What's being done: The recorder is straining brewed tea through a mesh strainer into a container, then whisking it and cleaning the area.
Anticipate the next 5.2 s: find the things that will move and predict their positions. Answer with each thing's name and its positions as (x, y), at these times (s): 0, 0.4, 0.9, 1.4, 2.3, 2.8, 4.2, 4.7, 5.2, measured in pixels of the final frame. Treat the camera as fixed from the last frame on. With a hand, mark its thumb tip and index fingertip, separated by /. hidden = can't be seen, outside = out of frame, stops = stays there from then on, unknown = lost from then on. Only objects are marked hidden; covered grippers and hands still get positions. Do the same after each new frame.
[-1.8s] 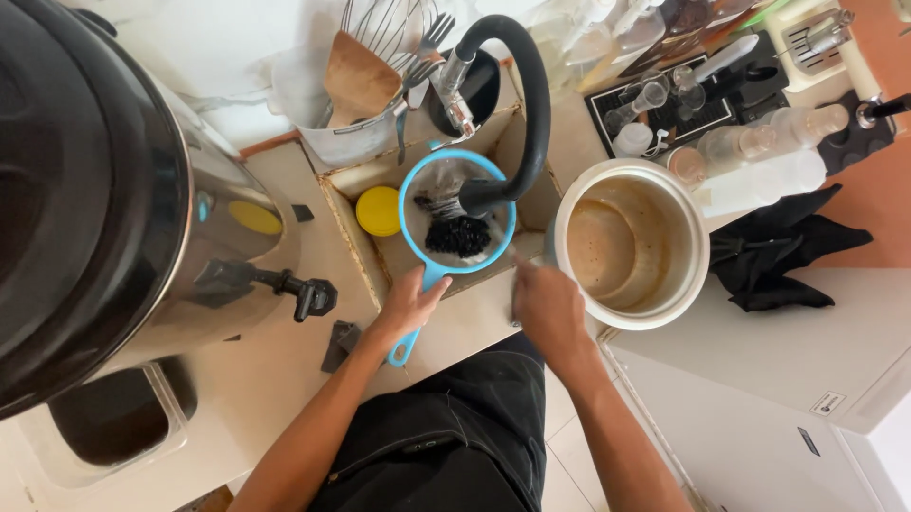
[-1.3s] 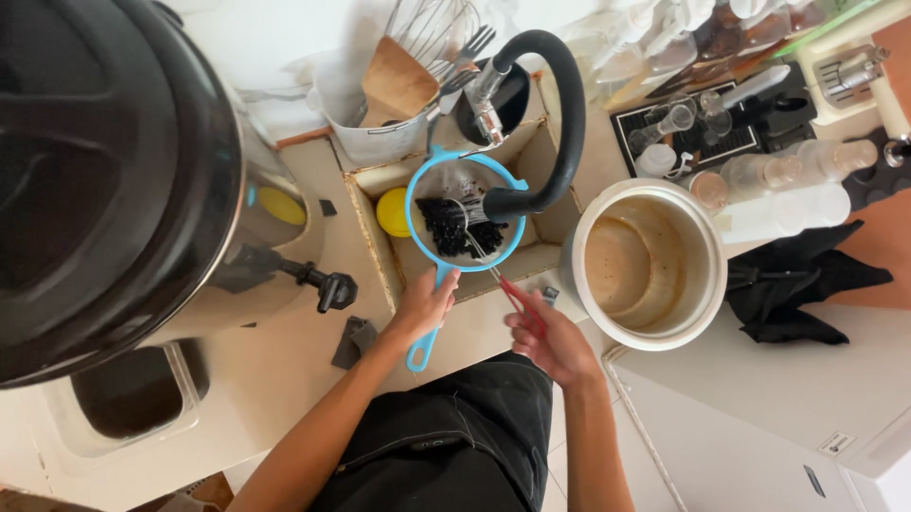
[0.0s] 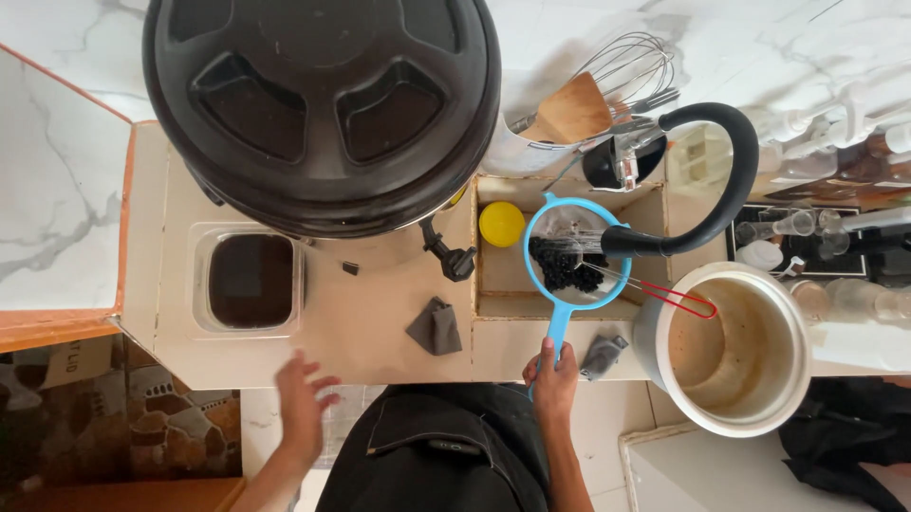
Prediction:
blue mesh strainer: (578, 255) (562, 248) (564, 243) (548, 247) (542, 269) (543, 270) hidden (601, 251) (565, 271)
clear square container of dark liquid: (251, 280) (251, 280) (279, 343) (449, 384) (450, 357) (440, 366) (440, 366) (440, 366) (452, 344)
dark gray cloth: (434, 327) (434, 327) (434, 327) (434, 327) (434, 327) (383, 333) (406, 283) (320, 327) (333, 313)
left hand: (301, 356)/(305, 357) (264, 346)/(232, 339) (259, 395)/(237, 378) (415, 413)/(407, 379) (410, 365)/(406, 321) (384, 337)/(397, 305) (417, 315)/(439, 296) (360, 334)/(356, 339) (418, 317)/(419, 311)
right hand: (548, 337)/(542, 352) (551, 336)/(538, 353) (554, 334)/(544, 354) (556, 344)/(550, 366) (570, 362)/(561, 384) (571, 363)/(561, 388) unknown

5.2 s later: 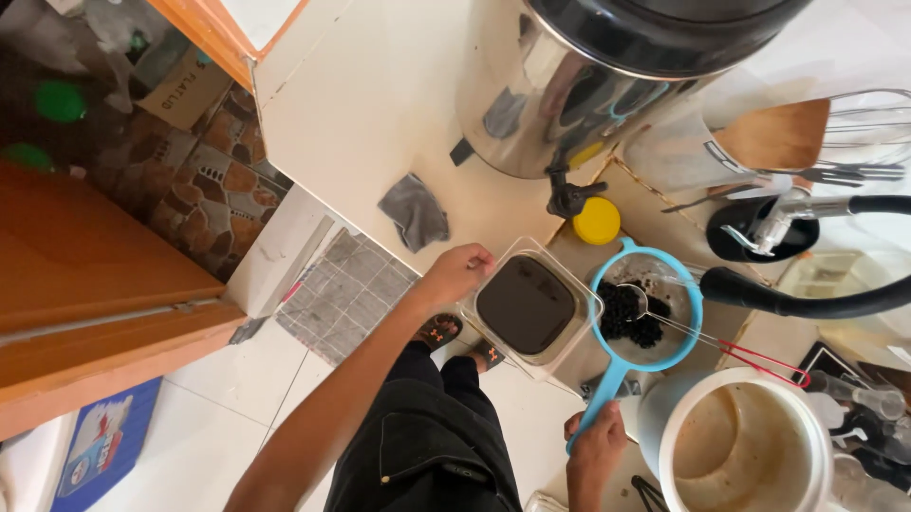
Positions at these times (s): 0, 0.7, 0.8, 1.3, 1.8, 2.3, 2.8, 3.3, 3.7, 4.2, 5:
blue mesh strainer: (646, 309) (642, 310) (641, 311) (617, 302) (610, 307) (615, 307) (667, 309) (664, 327) (645, 320) (672, 340) (676, 344)
red-handled wire skimmer spoon: (715, 341) (715, 341) (715, 341) (715, 341) (715, 341) (715, 341) (715, 341) (715, 341) (715, 341) (715, 341) (711, 393)
clear square container of dark liquid: (528, 306) (515, 329) stops
dark gray cloth: (414, 212) (420, 211) (415, 226) (455, 324) (454, 331) (419, 242) (447, 292) stops
left hand: (487, 266)/(489, 261) (439, 249)/(444, 230) (426, 251)/(431, 235) (456, 309)/(440, 307) (456, 315)/(444, 318) (412, 237)/(402, 228) (628, 376)/(609, 363) (711, 236)/(690, 214) (747, 256)/(736, 261) (624, 413)/(608, 411) (630, 416)/(612, 420)
right hand: (618, 402)/(591, 413) (611, 401)/(584, 412) (610, 402)/(584, 415) (597, 401)/(574, 416) (594, 404)/(574, 423) (596, 404)/(572, 416) (599, 396)/(589, 394) (617, 399)/(588, 407) (597, 401)/(577, 413) (589, 435)/(590, 417) (722, 435)/(718, 419)

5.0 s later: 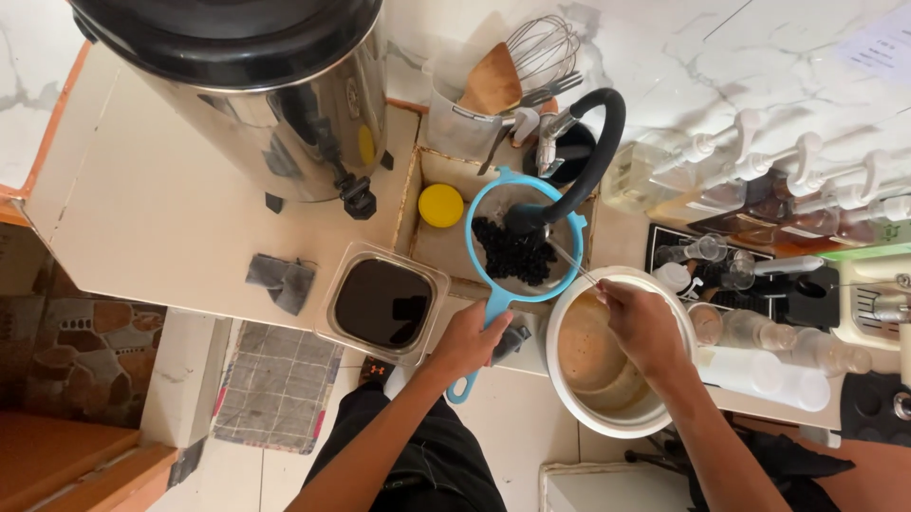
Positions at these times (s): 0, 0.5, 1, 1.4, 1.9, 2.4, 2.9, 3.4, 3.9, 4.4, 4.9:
blue mesh strainer: (524, 238) (521, 237) (515, 238) (507, 242) (488, 232) (444, 226) (422, 268) (388, 281) (361, 272) (356, 270) (353, 266)
red-handled wire skimmer spoon: (578, 266) (579, 274) (574, 275) (561, 298) (516, 272) (498, 272) (468, 284) (450, 285) (445, 304) (433, 291) (433, 301)
left hand: (510, 316)/(501, 327) (507, 314)/(497, 328) (502, 316)/(495, 328) (501, 317)/(497, 325) (483, 313)/(477, 317) (423, 318)/(412, 319) (379, 368)/(376, 357) (345, 375)/(336, 372) (328, 365)/(311, 371) (320, 368)/(308, 365) (317, 364)/(304, 366)
right hand: (600, 297)/(596, 285) (603, 299)/(597, 290) (598, 303)/(585, 289) (601, 337)/(570, 302) (556, 317)/(533, 285) (538, 346)/(517, 306) (486, 345)/(477, 318) (473, 335)/(460, 319) (474, 345)/(456, 333) (448, 333)/(437, 319) (462, 338)/(449, 333)

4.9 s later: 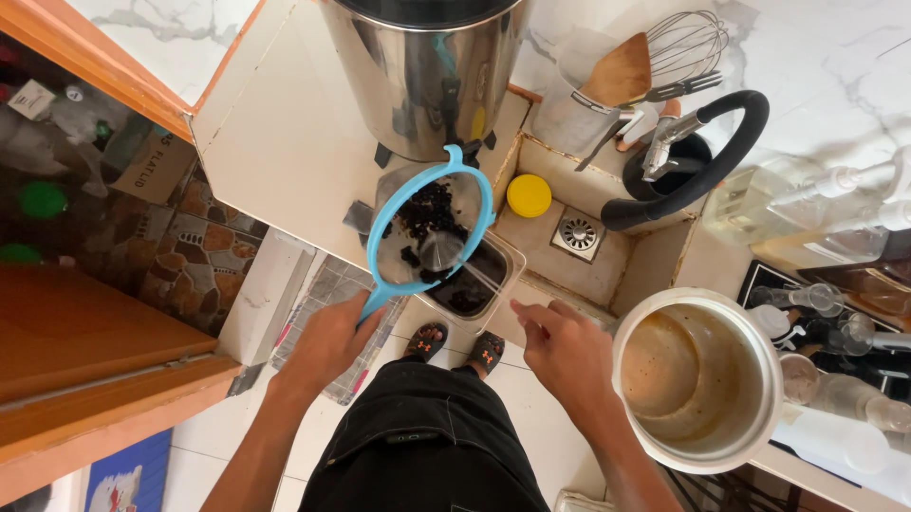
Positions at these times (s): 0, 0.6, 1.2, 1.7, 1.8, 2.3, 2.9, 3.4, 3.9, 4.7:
blue mesh strainer: (430, 228) (418, 217) (418, 214) (422, 211) (419, 209) (425, 214) stops
red-handled wire skimmer spoon: (487, 283) (465, 251) (454, 246) (483, 236) (476, 238) (461, 260) (479, 274) (466, 268) (473, 266) (485, 279)
left hand: (379, 312)/(366, 311) (385, 315)/(381, 306) (386, 314)/(374, 314) (391, 317)/(385, 308) (390, 316)/(385, 306) (383, 309)/(374, 306) (378, 305)/(367, 296) (378, 305)/(376, 288) (372, 299)/(369, 282) (376, 302)/(371, 293)
right hand: (525, 318)/(513, 310) (500, 305)/(489, 284) (475, 299)/(468, 278) (513, 294)/(498, 271) (513, 286)/(496, 264) (497, 300)/(480, 278) (511, 310)/(501, 291) (496, 304)/(485, 286) (505, 309)/(494, 285) (520, 332)/(500, 292)

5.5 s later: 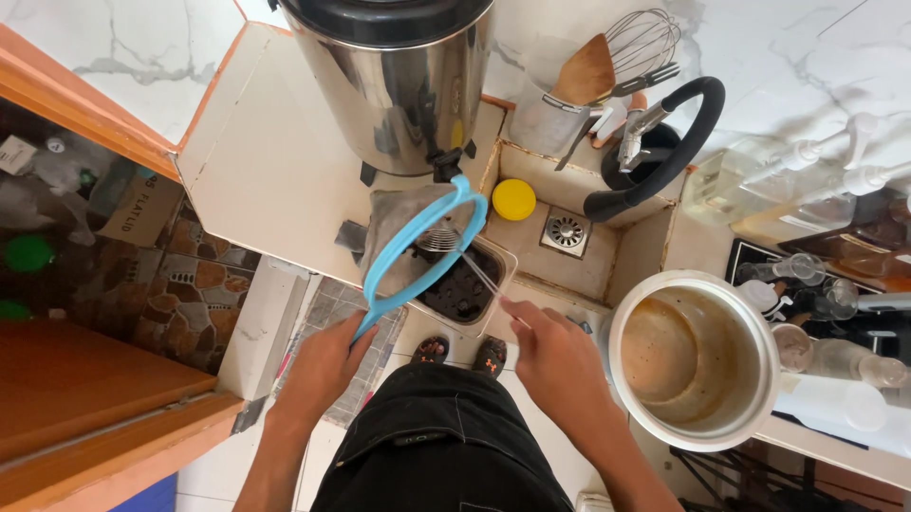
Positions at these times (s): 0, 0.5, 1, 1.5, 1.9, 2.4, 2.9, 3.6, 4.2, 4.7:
blue mesh strainer: (421, 245) (427, 241) (411, 219) (405, 199) (417, 193) (415, 204) (428, 220) (452, 237) (434, 227) (432, 216)
red-handled wire skimmer spoon: (483, 277) (489, 273) (477, 266) (428, 255) (432, 250) (458, 251) (474, 244) (496, 277) (483, 274) (471, 262)
left hand: (374, 328)/(367, 322) (376, 319)/(366, 313) (383, 316)/(377, 315) (398, 307)/(393, 303) (409, 303)/(402, 297) (395, 310)/(389, 303) (388, 315)/(381, 311) (383, 314)/(386, 291) (376, 305)/(376, 289) (380, 305)/(376, 296)
right hand: (517, 327)/(504, 303) (521, 324)/(510, 301) (506, 319)/(496, 296) (457, 301)/(444, 276) (461, 298)/(449, 272) (502, 292)/(477, 271) (516, 285)/(494, 267) (532, 310)/(514, 294) (521, 313)/(505, 293) (501, 302)/(489, 285)

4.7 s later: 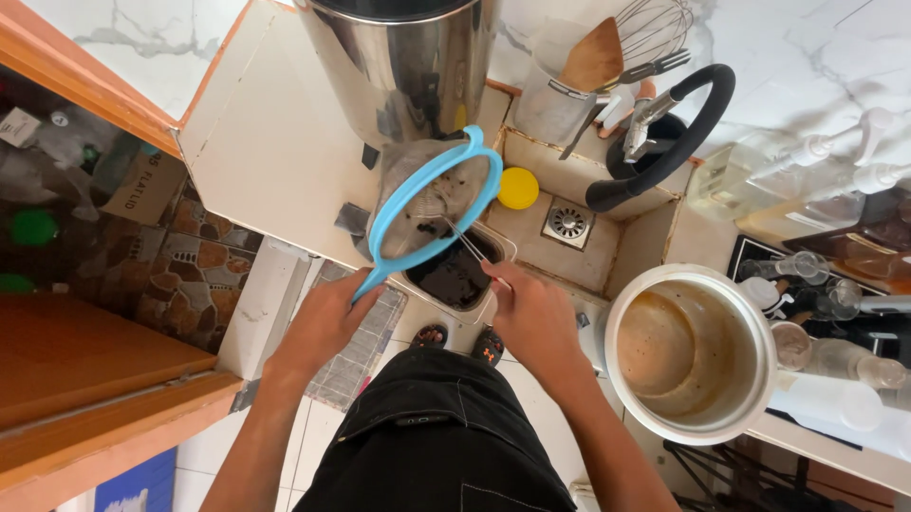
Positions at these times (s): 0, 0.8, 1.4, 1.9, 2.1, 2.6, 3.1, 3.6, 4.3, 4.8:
blue mesh strainer: (433, 203) (429, 209) (443, 200) (463, 206) (463, 189) (458, 198) (471, 232) (466, 211) stops
red-handled wire skimmer spoon: (473, 250) (480, 236) (483, 241) (494, 232) (487, 222) (493, 243) (507, 258) (480, 260) (500, 230) (486, 227)
left hand: (380, 294)/(377, 285) (387, 303)/(382, 295) (425, 307)/(418, 306) (436, 312)/(430, 301) (441, 306)/(437, 293) (423, 308)/(414, 305) (422, 321)/(417, 317) (427, 312)/(413, 314) (405, 308)/(396, 306) (404, 310)/(397, 306)
right hand: (502, 291)/(490, 273) (509, 286)/(499, 265) (506, 299)/(496, 275) (529, 280)/(510, 252) (510, 287)/(498, 255) (543, 297)/(518, 268) (562, 305)/(535, 278) (504, 333)/(493, 279) (556, 293)/(528, 241) (554, 290)/(521, 237)

